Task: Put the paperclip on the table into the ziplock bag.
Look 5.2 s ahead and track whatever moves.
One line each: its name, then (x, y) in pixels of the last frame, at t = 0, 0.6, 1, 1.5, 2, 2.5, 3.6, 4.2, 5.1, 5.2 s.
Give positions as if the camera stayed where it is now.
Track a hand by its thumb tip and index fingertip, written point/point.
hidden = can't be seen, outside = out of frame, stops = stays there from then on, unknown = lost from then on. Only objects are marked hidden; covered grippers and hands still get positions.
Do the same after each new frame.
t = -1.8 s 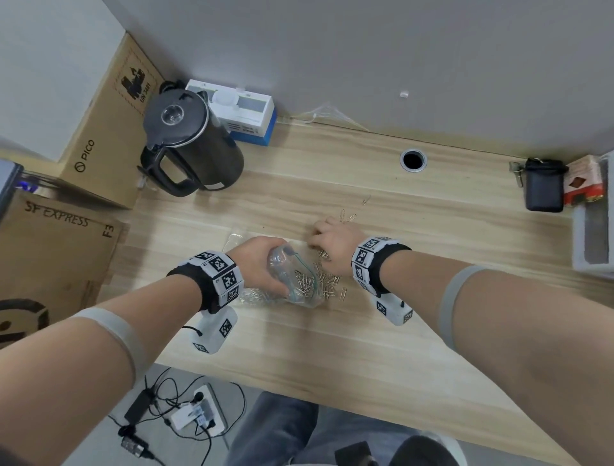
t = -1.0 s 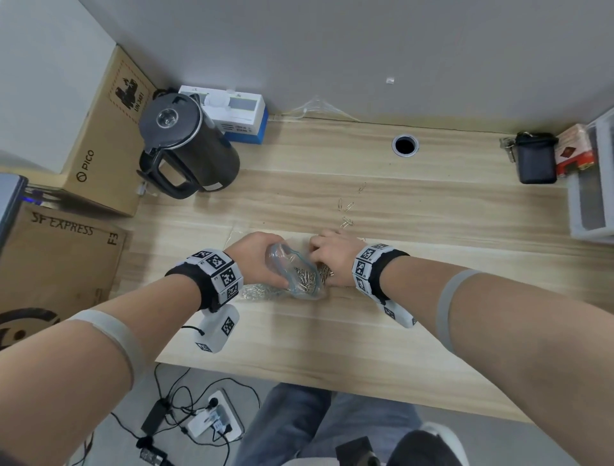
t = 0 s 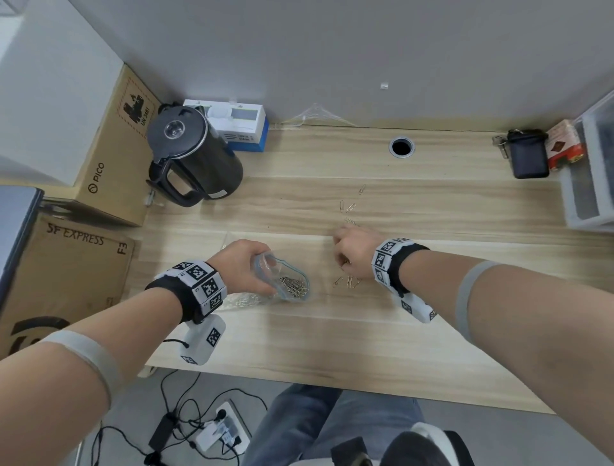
clear ziplock bag: (272, 283) (284, 276) (286, 275) (289, 277) (298, 275) (295, 281) (289, 281) stops
bunch of metal paperclips: (346, 274) (350, 262) (345, 262) (349, 266) (360, 263) hidden (342, 258) (338, 263) (340, 269) (341, 270)
left hand: (277, 291)/(275, 270) (288, 281)/(287, 261) (291, 282)/(289, 261) (297, 281)/(295, 260) (307, 287)/(304, 248) (308, 295)/(311, 251) (296, 287)/(300, 248) stops
right hand: (345, 263)/(342, 265) (354, 290)/(337, 243) (340, 289)/(334, 246) (349, 264)/(345, 260) (360, 254)/(353, 256) (306, 283)/(302, 280) (337, 282)/(339, 236) (346, 265)/(337, 258) (329, 260)/(322, 259) (315, 272)/(307, 271)

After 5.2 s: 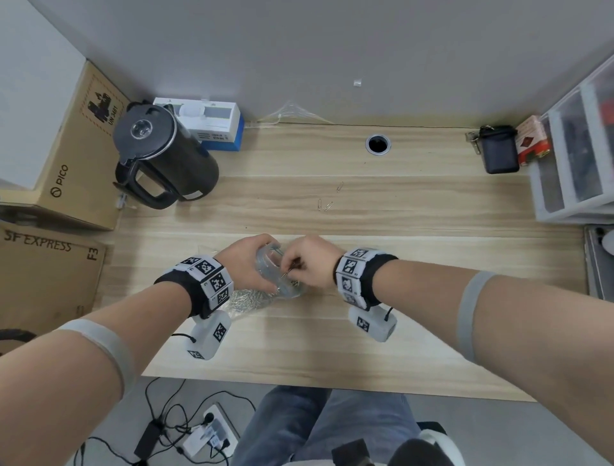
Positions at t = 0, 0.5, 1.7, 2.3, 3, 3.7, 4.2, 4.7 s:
left hand: (277, 290)/(279, 251) (275, 290)/(276, 250) (267, 288)/(271, 253) (268, 296)/(272, 261) (273, 299)/(275, 266) (271, 297)/(276, 263) (272, 296)/(276, 262) (272, 303)/(277, 264)
right hand: (291, 272)/(283, 272) (302, 235)/(296, 235) (326, 269)/(318, 249) (329, 282)/(318, 255) (318, 275)/(312, 259) (329, 269)/(323, 268) (320, 260)/(316, 261) (279, 289)/(274, 286)

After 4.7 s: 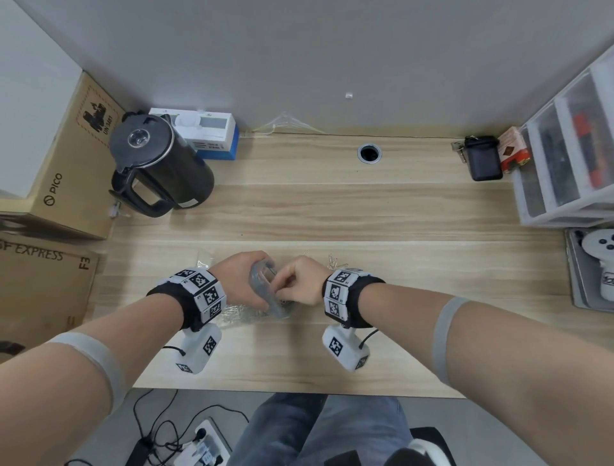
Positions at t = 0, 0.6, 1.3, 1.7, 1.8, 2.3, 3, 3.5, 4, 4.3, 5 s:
right hand: (276, 294)/(271, 292) (332, 292)/(328, 255) (341, 281)/(322, 260) (327, 275)/(320, 268) (325, 274)/(322, 271) (331, 270)/(326, 275) (310, 273)/(307, 273) (295, 265)/(284, 266) (343, 263)/(337, 266) (334, 267)/(331, 271) (320, 273)/(319, 267)

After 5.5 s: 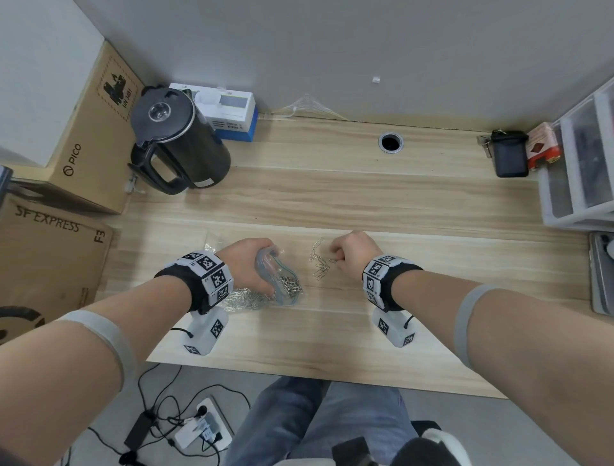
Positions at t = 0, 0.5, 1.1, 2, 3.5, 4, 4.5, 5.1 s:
bunch of metal paperclips: (322, 262) (322, 259) (319, 257) (321, 262) (314, 257) (314, 258) (312, 254) (281, 282)
right hand: (345, 258)/(332, 249) (342, 262)/(328, 253) (322, 250)/(318, 226) (355, 258)/(354, 253) (321, 270)/(319, 273) (326, 267)/(324, 271) (320, 262)/(321, 263) (284, 283)/(282, 282)

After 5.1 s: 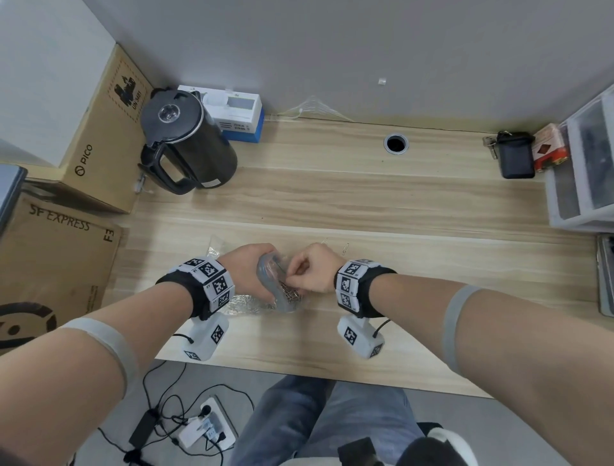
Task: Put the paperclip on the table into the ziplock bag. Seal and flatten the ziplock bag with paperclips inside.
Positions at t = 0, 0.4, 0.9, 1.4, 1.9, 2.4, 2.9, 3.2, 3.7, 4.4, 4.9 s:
clear ziplock bag: (266, 288) (267, 290) (267, 289) (267, 286) (266, 286) (266, 285) (267, 285) (267, 286) (266, 285) (268, 282) (312, 226)
bunch of metal paperclips: (287, 282) (344, 249) (322, 247) (322, 254) (317, 257) (317, 261) (319, 259) (319, 260) hidden hidden hidden
left hand: (275, 300)/(279, 266) (275, 300)/(279, 265) (274, 296)/(278, 262) (274, 293)/(278, 260) (272, 292)/(276, 259) (273, 292)/(275, 259) (272, 291)/(276, 260) (273, 290)/(276, 259) (274, 296)/(277, 263) (275, 292)/(279, 255) (299, 236)/(290, 176)
right hand: (290, 283)/(288, 281) (353, 247)/(346, 240) (335, 241)/(318, 236) (336, 250)/(329, 254) (322, 262)/(311, 257) (323, 259)/(323, 258) (330, 255)/(325, 257) (333, 257)/(324, 255) (280, 283)/(283, 285) (301, 284)/(307, 289) (339, 196)/(339, 205)

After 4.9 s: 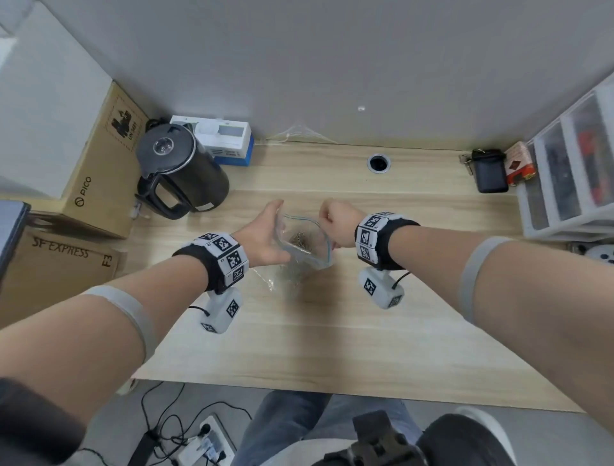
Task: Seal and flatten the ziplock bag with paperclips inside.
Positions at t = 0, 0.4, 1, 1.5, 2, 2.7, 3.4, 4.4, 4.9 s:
clear ziplock bag: (300, 246) (326, 225) (325, 233) (326, 227) stops
left hand: (288, 256)/(279, 199) (309, 230)/(306, 203) (302, 212)/(293, 208) (311, 201)/(307, 203) (312, 203)/(311, 205) stops
right hand: (324, 218)/(325, 226) (349, 188)/(338, 190) (334, 202)/(335, 204) (329, 201)/(328, 201) (322, 204)/(324, 204) (325, 202)/(326, 203) (324, 198)/(325, 200) (328, 198)/(327, 202) (334, 199)/(333, 203)

